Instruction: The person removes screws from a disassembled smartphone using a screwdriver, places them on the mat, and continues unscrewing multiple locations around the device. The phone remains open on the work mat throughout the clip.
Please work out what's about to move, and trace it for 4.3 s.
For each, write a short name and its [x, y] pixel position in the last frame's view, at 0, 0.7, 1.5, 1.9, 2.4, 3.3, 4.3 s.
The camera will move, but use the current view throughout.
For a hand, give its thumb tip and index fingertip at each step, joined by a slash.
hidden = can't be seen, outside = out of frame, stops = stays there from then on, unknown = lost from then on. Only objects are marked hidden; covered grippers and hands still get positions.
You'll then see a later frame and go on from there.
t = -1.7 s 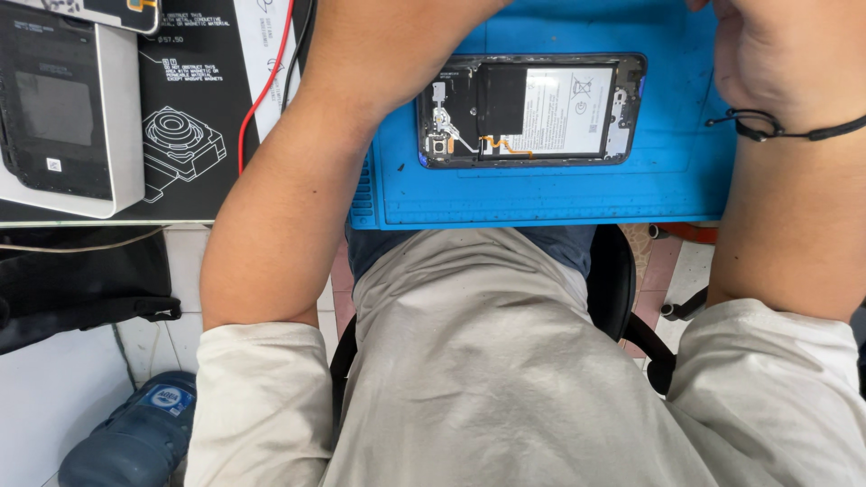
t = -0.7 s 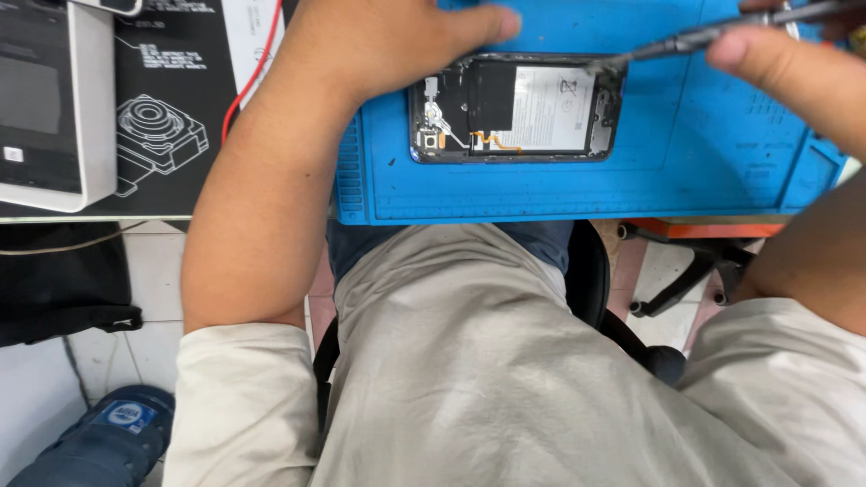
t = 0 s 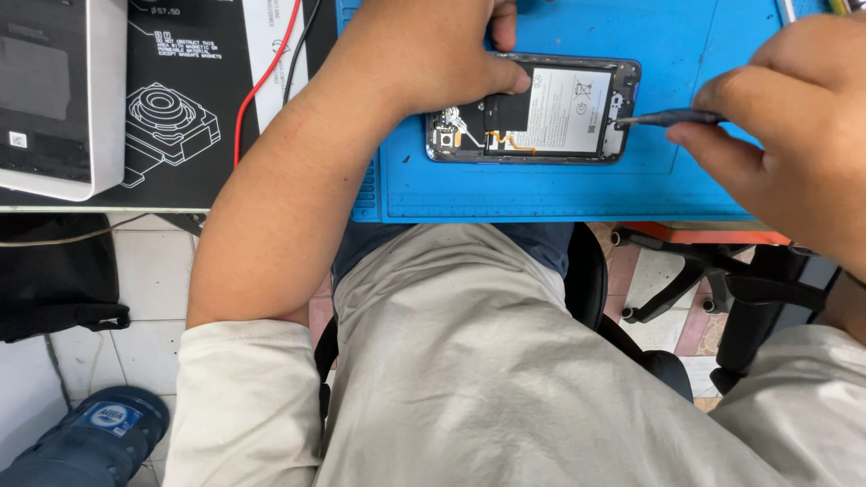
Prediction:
dark metal precision screwdriver: [693, 118] [634, 117] [660, 125] [637, 130] [687, 115] outside outside
left hand: [518, 83]/[491, 43] [504, 89]/outside [512, 98]/[555, 2] [510, 102]/[549, 8] [528, 79]/outside outside outside
right hand: [683, 139]/[717, 113] [657, 127]/[717, 108] [668, 150]/[708, 126] [664, 143]/[705, 128] [688, 136]/[731, 105] outside outside

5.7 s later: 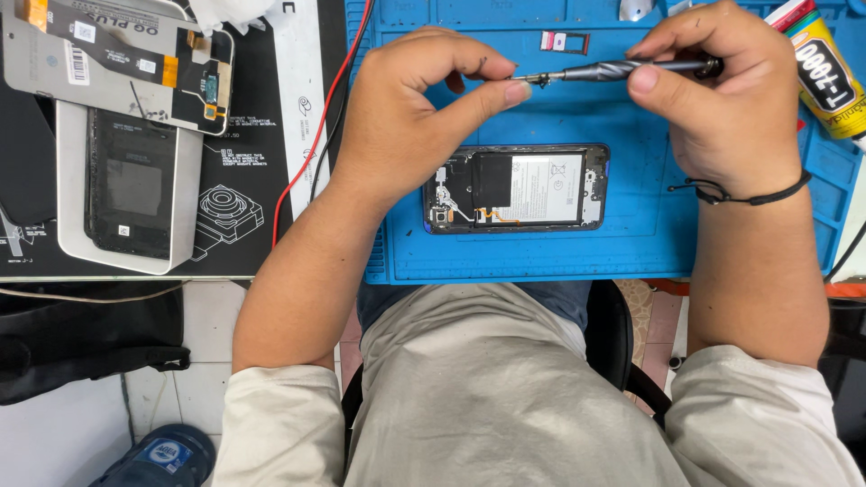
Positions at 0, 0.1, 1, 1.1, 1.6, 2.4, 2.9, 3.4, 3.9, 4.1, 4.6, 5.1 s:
dark metal precision screwdriver: [616, 70] [616, 71] [527, 145] [491, 151] [530, 118] [436, 160] hidden hidden hidden hidden hidden [513, 53]
left hand: [519, 96]/[503, 73] [519, 96]/[503, 77] [428, 144]/[449, 62] [428, 157]/[450, 68] [438, 172]/[455, 64] [425, 174]/[457, 69] [427, 169]/[454, 74] [423, 171]/[458, 79] stops
right hand: [621, 71]/[644, 48] [623, 71]/[645, 43] [566, 149]/[573, 121] [526, 155]/[529, 134] [534, 119]/[541, 92] [459, 163]/[465, 134] [439, 164]/[453, 131] [431, 159]/[444, 126] [444, 157]/[464, 124] [439, 160]/[452, 128] [434, 158]/[444, 128] [530, 89]/[548, 49]

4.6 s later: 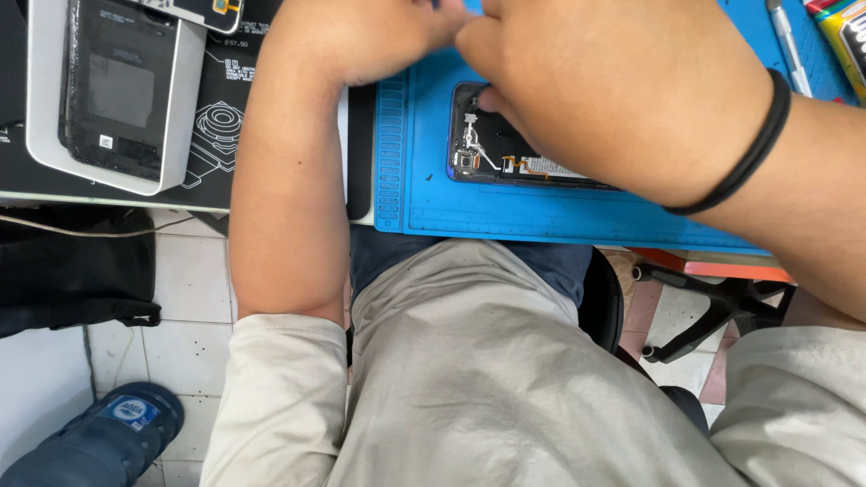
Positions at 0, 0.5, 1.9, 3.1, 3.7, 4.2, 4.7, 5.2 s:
dark metal precision screwdriver: hidden outside outside outside outside outside [490, 70] hidden
right hand: [495, 93]/[512, 59] [615, 22]/outside [629, 5]/outside outside outside [699, 8]/outside [515, 69]/[523, 59] [477, 61]/[490, 42]

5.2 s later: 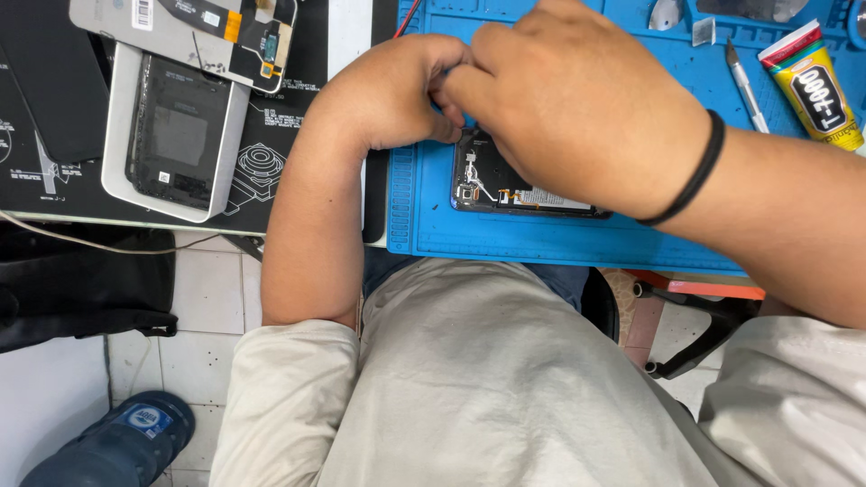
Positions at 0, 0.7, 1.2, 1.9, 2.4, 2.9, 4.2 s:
dark metal precision screwdriver: hidden hidden hidden [615, 52] [618, 64] [617, 54] [556, 107]
left hand: [455, 135]/[483, 83] [462, 133]/[475, 92] [469, 141]/[488, 91] [503, 77]/[520, 38] [544, 68]/[536, 50] [525, 48]/[518, 38] outside/[374, 15]
right hand: [481, 111]/[493, 96] [477, 104]/[494, 90] [491, 115]/[488, 103] [634, 43]/[649, 41] [632, 58]/[645, 64] [643, 48]/[642, 67] [572, 129]/[598, 108]

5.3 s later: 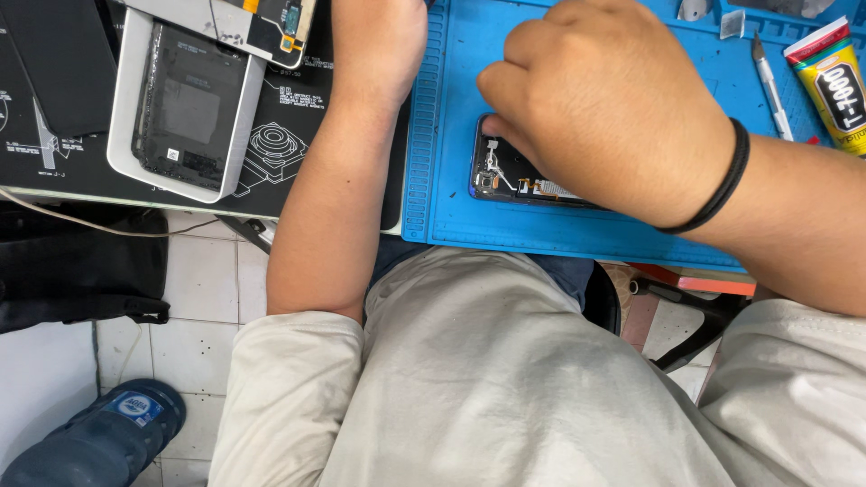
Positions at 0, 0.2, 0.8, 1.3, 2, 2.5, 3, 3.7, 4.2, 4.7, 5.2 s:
dark metal precision screwdriver: hidden hidden hidden hidden hidden hidden [579, 59] [661, 56] [662, 56] [674, 48] [672, 61]
right hand: [491, 140]/[526, 112] [494, 132]/[535, 103] [493, 127]/[508, 91] [510, 130]/[524, 108] [498, 132]/[529, 111] [514, 128]/[526, 118] [593, 86]/[610, 56] [658, 78]/[690, 51] [664, 70]/[700, 48] [686, 64]/[710, 46] [699, 53]/[699, 62]

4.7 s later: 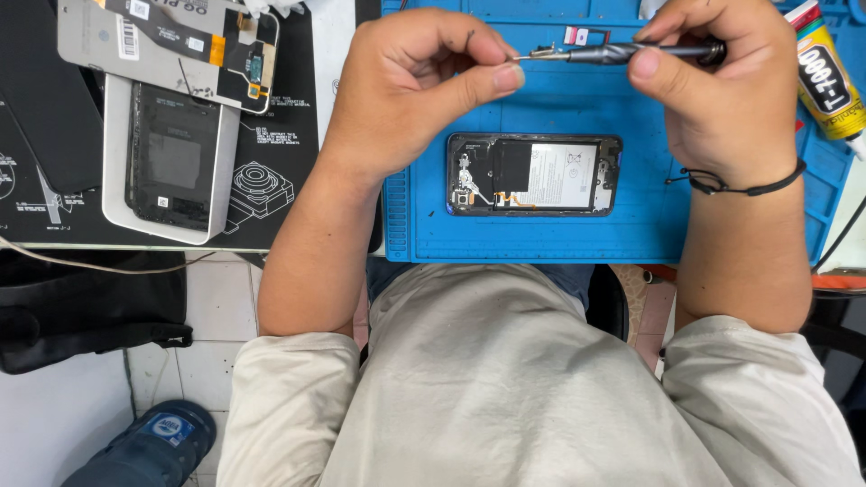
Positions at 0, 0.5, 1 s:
left hand: [508, 79]/[500, 65] [517, 90]/[506, 74] [484, 83]/[476, 46]
right hand: [631, 70]/[654, 49] [641, 58]/[646, 65] [649, 65]/[651, 57]

